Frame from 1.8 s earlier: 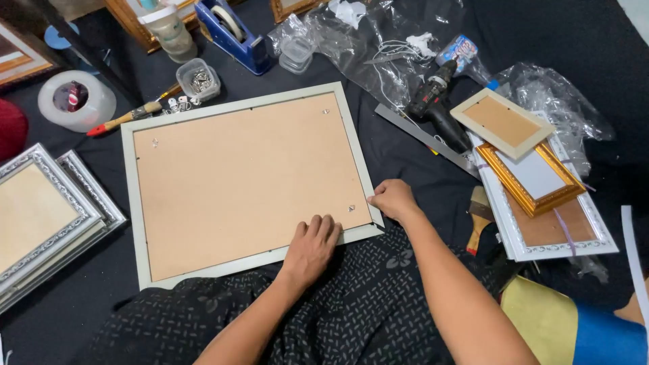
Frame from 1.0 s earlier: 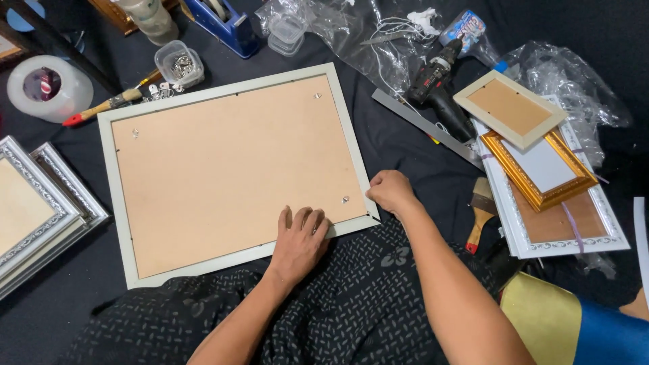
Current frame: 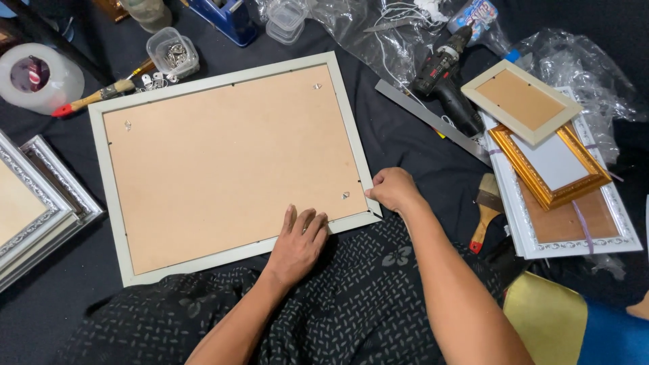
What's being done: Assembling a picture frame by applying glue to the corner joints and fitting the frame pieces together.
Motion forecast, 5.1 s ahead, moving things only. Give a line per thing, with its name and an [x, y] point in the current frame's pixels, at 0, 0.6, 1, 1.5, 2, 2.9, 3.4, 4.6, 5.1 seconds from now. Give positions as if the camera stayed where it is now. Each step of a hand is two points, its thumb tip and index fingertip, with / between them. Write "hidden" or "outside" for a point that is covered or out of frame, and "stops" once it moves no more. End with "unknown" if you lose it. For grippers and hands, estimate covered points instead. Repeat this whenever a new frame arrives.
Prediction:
large picture frame with brown backing: [231, 169] [236, 170] [235, 167] [233, 167] [234, 173] [230, 167] [232, 170] [216, 183] [217, 174]
left hand: [326, 234]/[324, 222] [330, 235]/[323, 216] [335, 222]/[341, 230] [339, 219]/[342, 225] [331, 222]/[335, 221] [332, 222]/[334, 214] [332, 224]/[334, 215] [328, 229]/[336, 224] [337, 225]/[332, 215]
right hand: [372, 195]/[376, 190] [369, 197]/[374, 191] [365, 194]/[373, 185] [363, 193]/[364, 189] [366, 199]/[358, 192] [366, 195]/[359, 186] [359, 192]/[355, 189] [386, 194]/[378, 196] [385, 196]/[372, 200]

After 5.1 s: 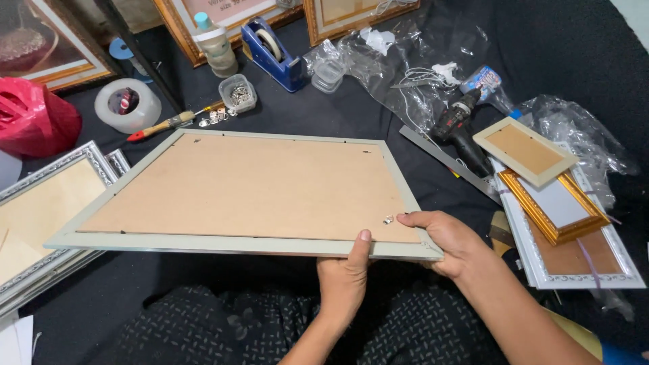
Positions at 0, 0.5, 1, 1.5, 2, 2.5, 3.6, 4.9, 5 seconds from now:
large picture frame with brown backing: [262, 190] [233, 156] [236, 104] [262, 83] [267, 74] [254, 84] [241, 156] [296, 205] [294, 201]
left hand: [363, 238]/[358, 231] [357, 179]/[341, 203] [406, 148]/[414, 124] [403, 112]/[409, 100] [397, 107]/[393, 93] [406, 109]/[406, 98] [19, 53]/[31, 69] [209, 249]/[176, 264] [213, 250]/[172, 264]
right hand: [405, 220]/[392, 225] [402, 199]/[376, 200] [421, 131]/[399, 142] [406, 126]/[406, 123] [417, 107]/[435, 78] [420, 101]/[425, 90] [416, 165]/[397, 179] [391, 221]/[396, 199] [391, 218]/[397, 196]

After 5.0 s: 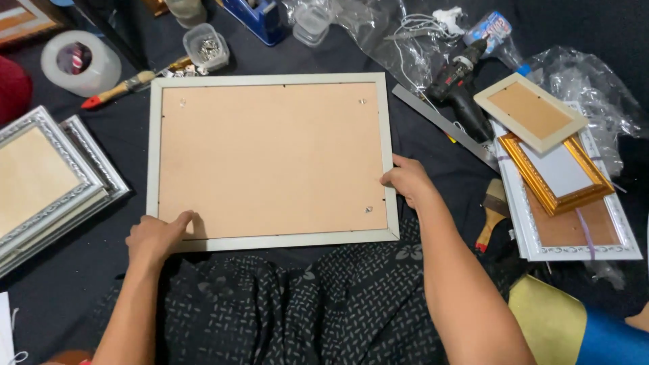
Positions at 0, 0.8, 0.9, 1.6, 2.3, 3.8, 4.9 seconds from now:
large picture frame with brown backing: [272, 160] [271, 151] stops
left hand: [189, 211]/[147, 225] [340, 251]/[344, 211] [344, 247]/[345, 210] [350, 248]/[347, 209] [364, 251]/[359, 193] [367, 251]/[392, 214] [228, 229]/[175, 173]
right hand: [378, 180]/[386, 157] [394, 183]/[396, 176] [392, 182]/[394, 176] [391, 185]/[393, 179] [389, 189]/[397, 185] [388, 188]/[392, 186] [384, 211]/[396, 203]

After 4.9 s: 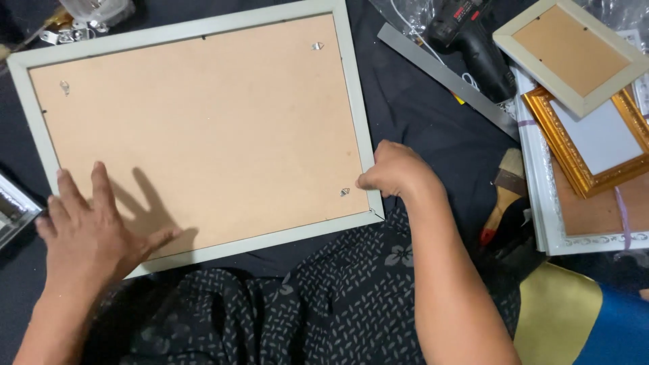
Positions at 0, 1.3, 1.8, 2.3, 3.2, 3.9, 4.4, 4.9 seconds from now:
large picture frame with brown backing: [201, 140] [183, 154] [195, 144] [180, 136] [196, 123] [189, 135] [240, 96] [194, 149]
left hand: [179, 228]/[92, 167] [135, 208]/[76, 221] [134, 210]/[72, 224] [320, 243]/[352, 173] [340, 231]/[372, 171] [377, 211]/[382, 166] outside outside
right hand: [366, 189]/[380, 176] [370, 211]/[388, 193] [375, 213]/[391, 196] [370, 221]/[381, 209] [370, 222]/[383, 211] [397, 205]/[406, 198] [387, 151]/[405, 152] [379, 204]/[401, 200]

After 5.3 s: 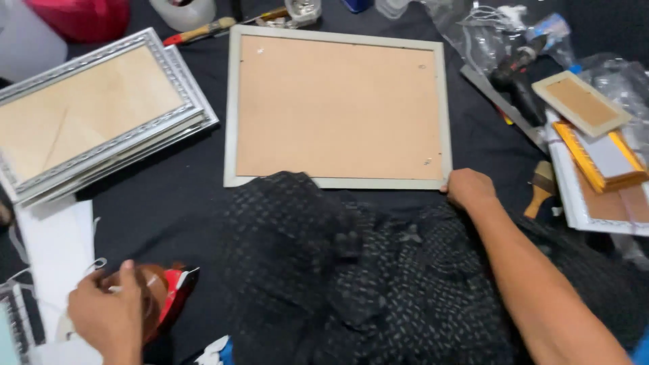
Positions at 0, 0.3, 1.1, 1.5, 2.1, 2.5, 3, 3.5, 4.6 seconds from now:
small white glue bottle: [128, 292] [127, 293] [212, 178] [295, 174] [443, 168] [473, 156] [467, 164] [478, 161] [448, 157]
small white glue cap: hidden hidden hidden hidden [436, 138] [457, 145] [452, 161] hidden [454, 140]
left hand: [127, 267]/[104, 280] [143, 285]/[120, 290] [236, 166]/[215, 177] [243, 170]/[216, 165] [449, 134]/[458, 140] [480, 141]/[467, 144] [474, 158]/[457, 167] [482, 141]/[460, 164] [460, 167]/[448, 149]
right hand: [449, 190]/[458, 190] [457, 190]/[458, 191] [446, 193]/[455, 199] [441, 193]/[450, 199] [465, 177]/[460, 176] [467, 157]/[456, 156] [463, 165]/[456, 170] [469, 158]/[465, 167] [457, 148]/[448, 145]

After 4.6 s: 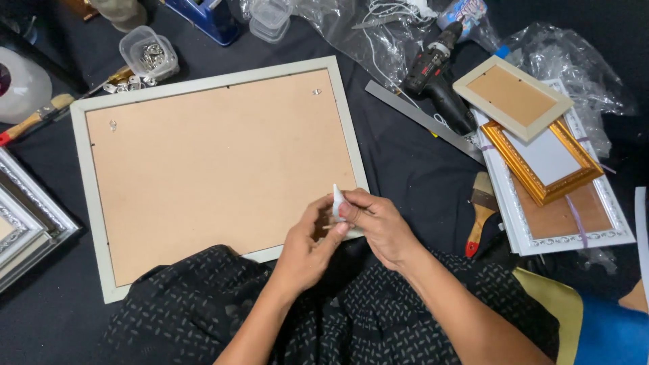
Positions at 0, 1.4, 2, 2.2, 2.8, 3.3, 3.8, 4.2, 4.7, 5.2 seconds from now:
small white glue bottle: [339, 207] [350, 247] [351, 218] [377, 230] [395, 224] [391, 232] [390, 233] [393, 218] [392, 215] [399, 214]
small white glue cap: [336, 190] [400, 230] [417, 210] [421, 206] stops
left hand: [344, 226]/[334, 200] [349, 247]/[353, 246] [350, 226]/[348, 214] [369, 232]/[372, 222] [347, 248]/[373, 203] [348, 247]/[373, 201] [350, 247]/[371, 204] [348, 247]/[370, 202] [350, 246]/[367, 206] [352, 242]/[369, 203]
right hand: [338, 202]/[330, 199] [392, 246]/[400, 240] [362, 231]/[361, 203] [365, 241]/[364, 222] [393, 233]/[391, 227] [374, 239]/[384, 236] [371, 238]/[387, 237] [366, 231]/[389, 231] [369, 228]/[386, 225] [391, 226]/[390, 220]

